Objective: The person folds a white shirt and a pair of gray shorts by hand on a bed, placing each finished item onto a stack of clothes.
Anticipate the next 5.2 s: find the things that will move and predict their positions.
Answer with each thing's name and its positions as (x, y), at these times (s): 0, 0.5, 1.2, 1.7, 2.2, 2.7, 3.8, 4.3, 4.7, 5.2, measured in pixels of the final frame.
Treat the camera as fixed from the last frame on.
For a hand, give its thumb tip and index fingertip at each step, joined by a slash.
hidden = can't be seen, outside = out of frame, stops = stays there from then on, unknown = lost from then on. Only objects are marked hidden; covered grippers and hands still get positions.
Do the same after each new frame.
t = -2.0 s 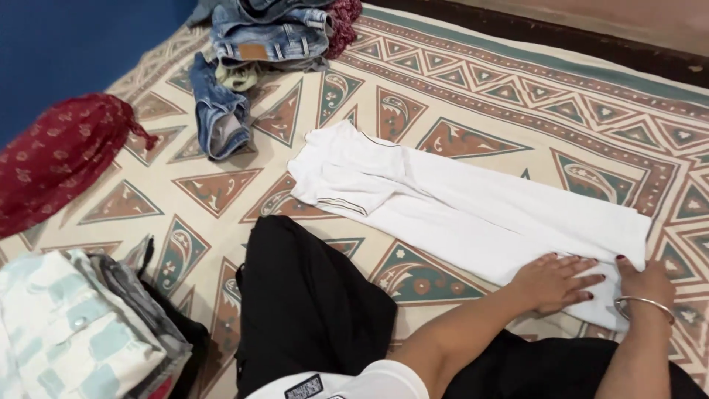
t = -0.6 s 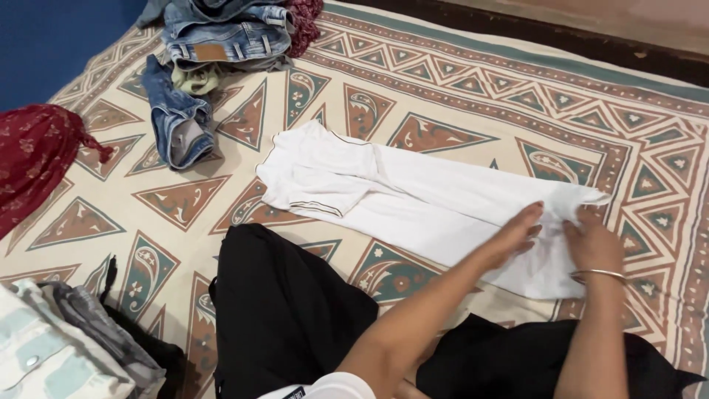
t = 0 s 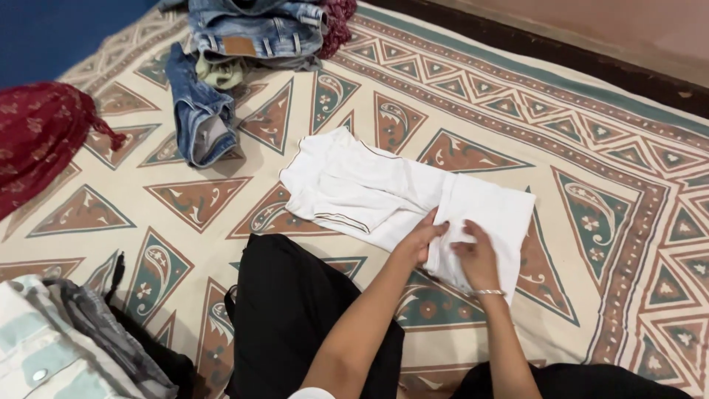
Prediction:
white shirt: (410, 205) (402, 212) (397, 211) (401, 209) (372, 203) (327, 186) (391, 204) (394, 204) (394, 201) (404, 205)
left hand: (448, 225)/(446, 206) (411, 213)/(413, 198) (403, 214)/(406, 199) (437, 239)/(437, 213) (336, 189)/(342, 186) (297, 139)/(336, 140) (406, 251)/(385, 237) (400, 242)/(395, 215) (400, 241)/(402, 195) (411, 242)/(418, 212)
right hand: (458, 248)/(466, 223) (463, 269)/(480, 243) (474, 217)/(499, 202) (481, 256)/(490, 247) (426, 198)/(440, 171) (323, 166)/(348, 130) (431, 188)/(422, 159) (429, 173)/(418, 168) (430, 195)/(417, 178) (447, 185)/(432, 171)

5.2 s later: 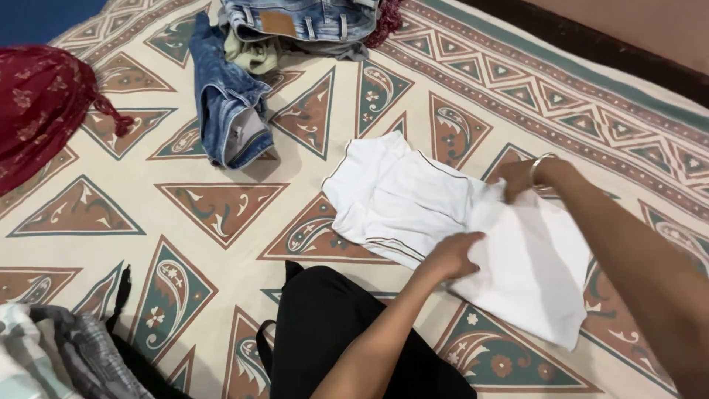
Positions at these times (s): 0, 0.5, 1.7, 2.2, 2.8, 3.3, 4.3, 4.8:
white shirt: (460, 222) (441, 217) (458, 216) (453, 222) (380, 193) (381, 185) (389, 189) (498, 164)
left hand: (474, 269)/(483, 234) (498, 249)/(494, 215) (485, 250)/(489, 231) (399, 172)/(410, 167) (303, 155)/(296, 150) (339, 186)/(326, 179) (396, 187)/(388, 156) (454, 179)/(491, 170)
right hand: (510, 204)/(488, 184) (545, 240)/(562, 217) (575, 260)/(564, 258) (547, 196)/(548, 186) (368, 135)/(385, 121) (388, 155)/(387, 138) (426, 204)/(425, 209) (550, 212)/(547, 179)

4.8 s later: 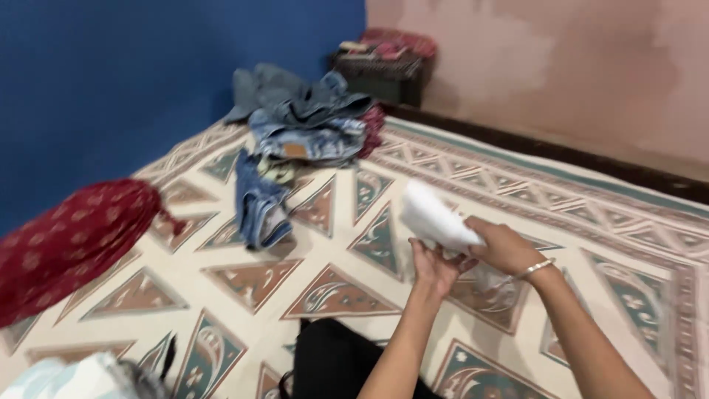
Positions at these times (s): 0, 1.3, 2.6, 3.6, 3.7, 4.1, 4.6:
white shirt: (438, 219) (525, 326) (529, 316) (535, 315) (534, 312) (522, 323) (522, 325)
left hand: (413, 234)/(442, 227) (470, 275)/(461, 280) (525, 273)/(522, 269) (501, 292)/(492, 271) (498, 294)/(488, 270) (450, 308)/(435, 294) (474, 320)/(466, 328)
right hand: (470, 244)/(465, 223) (583, 304)/(583, 305) (541, 298)/(549, 294) (534, 308)/(531, 295) (527, 315)/(521, 297) (589, 308)/(590, 298) (577, 336)/(582, 355)

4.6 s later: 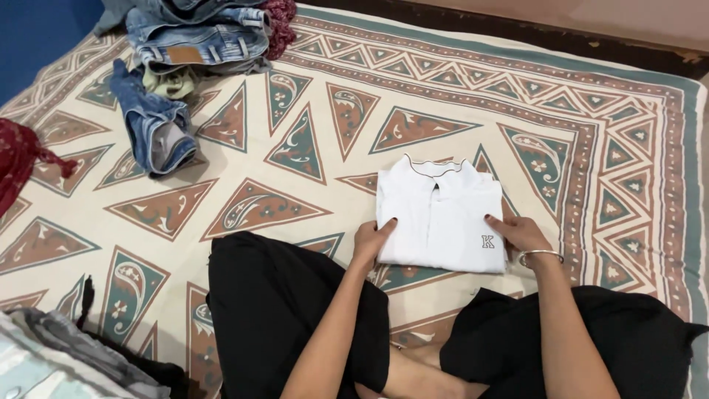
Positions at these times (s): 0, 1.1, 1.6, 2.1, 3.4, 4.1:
white shirt: (440, 218) (412, 205) (263, 186) (63, 252) outside outside
left hand: (395, 222)/(392, 230) (348, 207)/(360, 198) (163, 226)/(176, 203) outside outside outside
right hand: (488, 219)/(494, 235) (464, 189)/(455, 181) (301, 159)/(295, 158) (41, 223)/(42, 225) outside outside

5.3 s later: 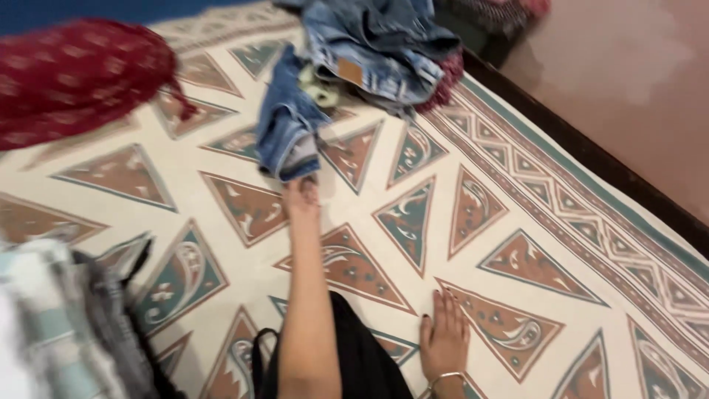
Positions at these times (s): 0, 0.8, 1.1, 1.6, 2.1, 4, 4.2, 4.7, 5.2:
gray shorts: (388, 106) (388, 106) (388, 106) (388, 106) (388, 106) (479, 312) (492, 371) outside outside
dark blue jeans: (288, 122) (279, 136) (259, 158) stops
light blue jeans with tan patch: (371, 64) (371, 64) (371, 64) (368, 67) (251, 57) (258, 108) stops
left hand: (296, 175)/(294, 175) (244, 172)/(247, 160) (311, 195)/(303, 191) (368, 188)/(374, 181) (362, 187)/(372, 189) (507, 360)/(506, 335) outside outside outside
right hand: (426, 318)/(439, 293) (436, 329)/(444, 310) (395, 206)/(399, 188) (375, 89)/(381, 92) (220, 84)/(188, 83) (512, 375)/(514, 363) (584, 390)/(592, 367) outside outside

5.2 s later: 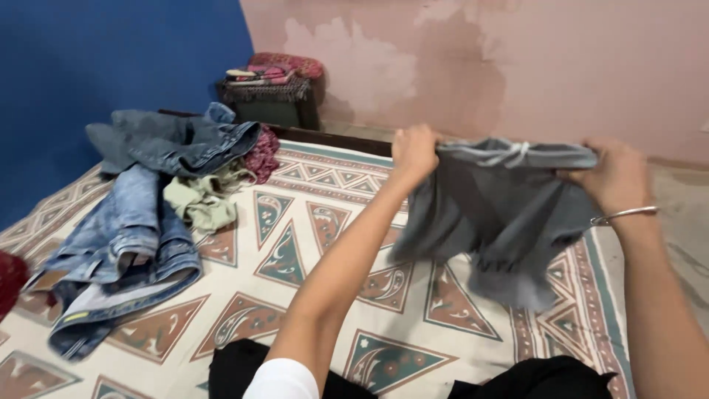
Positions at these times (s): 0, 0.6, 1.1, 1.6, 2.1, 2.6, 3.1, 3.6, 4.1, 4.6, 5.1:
gray shorts: (501, 216) (397, 281) (388, 277) (395, 274) (404, 279) (400, 281) (403, 281) (404, 286) (402, 287) (387, 255) (386, 256)
left hand: (428, 152)/(442, 144) (316, 264)/(306, 244) (329, 293)/(307, 286) (338, 298)/(308, 273) (313, 313)/(322, 302) (332, 315)/(333, 312) (316, 317)/(318, 299) (315, 320)/(316, 305) (329, 342)/(335, 327) (313, 254)/(311, 248) (317, 237)/(311, 233)
right hand: (560, 175)/(586, 150) (336, 343)/(340, 316) (463, 319)/(482, 306) (491, 299)/(496, 300) (498, 316)/(509, 310) (495, 320)/(488, 315) (513, 317)/(510, 309) (509, 329)/(499, 321) (489, 334)/(496, 313) (468, 240)/(462, 229) (435, 224)/(447, 224)

